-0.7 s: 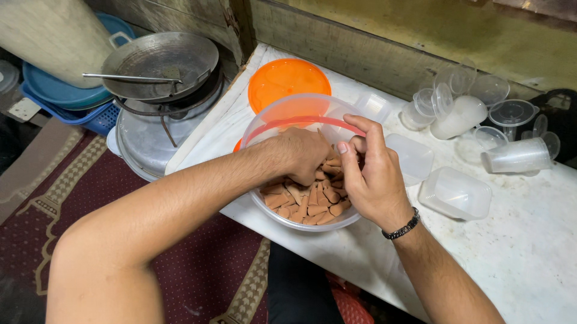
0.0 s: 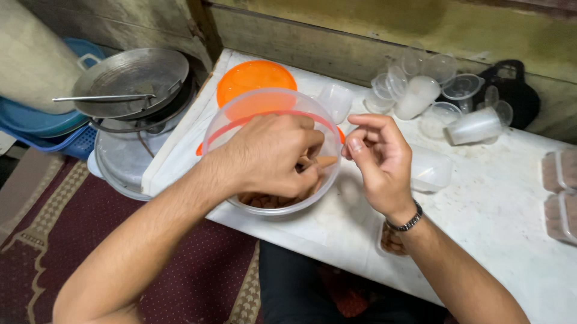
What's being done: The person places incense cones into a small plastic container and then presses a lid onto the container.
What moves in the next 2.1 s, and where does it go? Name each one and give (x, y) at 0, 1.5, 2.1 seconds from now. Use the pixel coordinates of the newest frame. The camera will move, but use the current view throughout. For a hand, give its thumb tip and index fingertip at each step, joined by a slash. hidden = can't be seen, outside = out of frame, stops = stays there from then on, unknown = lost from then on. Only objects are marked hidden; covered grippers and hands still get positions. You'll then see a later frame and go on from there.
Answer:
left hand: (315, 171)/(306, 161) (399, 217)/(400, 204) (399, 217)/(399, 206)
right hand: (354, 138)/(351, 120) (419, 253)/(423, 263) (428, 257)/(428, 260)

